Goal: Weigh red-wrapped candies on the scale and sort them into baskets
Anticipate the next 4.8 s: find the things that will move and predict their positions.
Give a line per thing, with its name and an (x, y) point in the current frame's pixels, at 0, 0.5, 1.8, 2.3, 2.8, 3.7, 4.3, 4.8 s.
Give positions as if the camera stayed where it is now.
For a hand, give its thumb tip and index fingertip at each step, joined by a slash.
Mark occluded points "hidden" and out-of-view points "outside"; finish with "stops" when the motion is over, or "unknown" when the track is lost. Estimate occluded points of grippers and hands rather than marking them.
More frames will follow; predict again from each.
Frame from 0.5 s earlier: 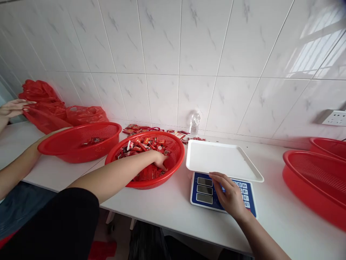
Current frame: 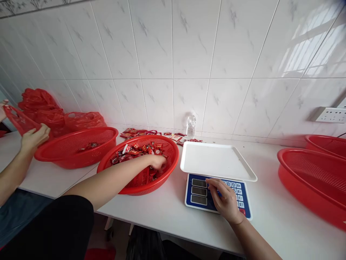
red and white candy packet: hidden hidden (209, 157) (209, 157) (212, 156) (214, 153) (215, 154) (219, 154)
bunch of red and orange candies: hidden hidden hidden hidden hidden hidden (163, 149) (190, 139)
left hand: (162, 174)/(162, 170) (160, 171)/(162, 156) (167, 164)/(168, 151) (166, 162)/(166, 160) (198, 158)/(202, 152) (163, 164)/(163, 156) (163, 155)/(164, 152) (192, 143)/(192, 138)
right hand: (212, 188)/(206, 182) (206, 168)/(199, 164) (217, 158)/(215, 148) (216, 168)/(210, 158) (214, 161)/(209, 150) (214, 172)/(208, 158) (221, 170)/(215, 158) (220, 159)/(216, 149)

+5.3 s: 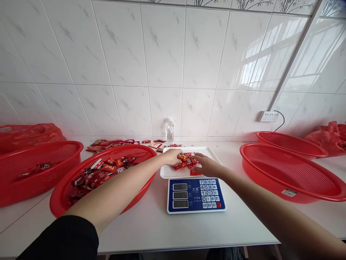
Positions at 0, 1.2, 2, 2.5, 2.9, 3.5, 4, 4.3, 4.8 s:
bunch of red and orange candies: (182, 157) (177, 157) (174, 157) (176, 155) (215, 141) hidden hidden hidden hidden
small red-wrapped candy: hidden hidden hidden hidden (193, 165) (193, 165) (213, 155) hidden hidden
left hand: (181, 163)/(184, 158) (169, 184)/(170, 179) (168, 184)/(170, 180) (168, 186)/(171, 182) (170, 188)/(172, 183) (170, 187)/(172, 183) (170, 187)/(172, 182) (180, 190)/(182, 187) (144, 172)/(146, 167)
right hand: (193, 170)/(189, 158) (213, 142)/(214, 143) (175, 162)/(177, 150) (178, 159)/(179, 158) (215, 143)/(216, 142) (214, 156)/(213, 150) (215, 157)/(210, 156) (236, 157)/(236, 152) (236, 186)/(237, 179)

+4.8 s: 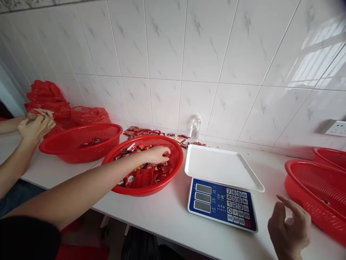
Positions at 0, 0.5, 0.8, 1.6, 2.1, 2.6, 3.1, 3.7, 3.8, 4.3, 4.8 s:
dark red candy packets: hidden (171, 166) (172, 143) (212, 167) (212, 167) (212, 167) (212, 167) (212, 167) (212, 167) (212, 167) (219, 170)
bunch of bright red candy packets: hidden hidden hidden hidden hidden (191, 144) (205, 159) (205, 159) (205, 159) (205, 159) (222, 164)
left hand: (170, 161)/(172, 157) (168, 174)/(174, 168) (172, 151)/(175, 148) (170, 167)/(168, 151) unknown
right hand: (276, 205)/(279, 198) (272, 204)/(271, 199) (273, 203)/(269, 199) (271, 203)/(270, 197) (268, 201)/(267, 195) (269, 201)/(267, 195) (270, 201)/(268, 195) (269, 200)/(267, 195) stops

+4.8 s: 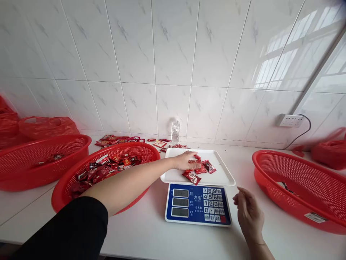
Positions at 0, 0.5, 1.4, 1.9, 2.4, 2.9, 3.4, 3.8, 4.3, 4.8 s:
dark red candy packets: (196, 173) (196, 175) (196, 175) (196, 175) (200, 171) (196, 169) (202, 166) (204, 165) (200, 163) (210, 165)
bunch of small red candies: hidden hidden (174, 151) (155, 149) (178, 151) (198, 152) (200, 153) (201, 153) (203, 153) (205, 149)
left hand: (201, 166)/(198, 153) (157, 172)/(156, 169) (175, 153)/(177, 148) (160, 152)/(159, 150) (211, 169)/(201, 154) (199, 158)/(199, 156) (204, 180)/(204, 160) (205, 174)/(199, 162) (205, 160)/(202, 155) (223, 174)/(218, 161)

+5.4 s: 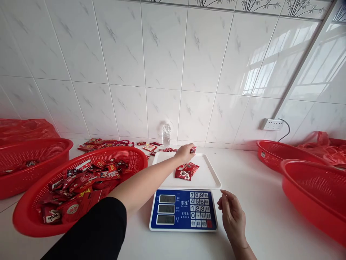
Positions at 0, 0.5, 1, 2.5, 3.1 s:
dark red candy packets: (185, 172) (185, 172) (185, 172) (185, 172) (174, 169)
bunch of small red candies: (193, 149) (187, 152) (185, 155) (270, 200) (270, 200)
left hand: (194, 156)/(195, 153) (197, 154)/(194, 154) (193, 149)/(194, 153) (155, 175)/(159, 160) (149, 171)/(156, 162)
right hand: (223, 198)/(221, 193) (217, 176)/(218, 168) (195, 153)/(187, 155) (278, 159)/(289, 153) (171, 170)/(170, 165)

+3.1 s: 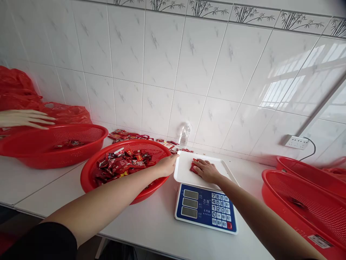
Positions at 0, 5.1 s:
left hand: (176, 163)/(181, 156) (164, 154)/(166, 151)
right hand: (194, 166)/(192, 162) (177, 250)/(174, 248)

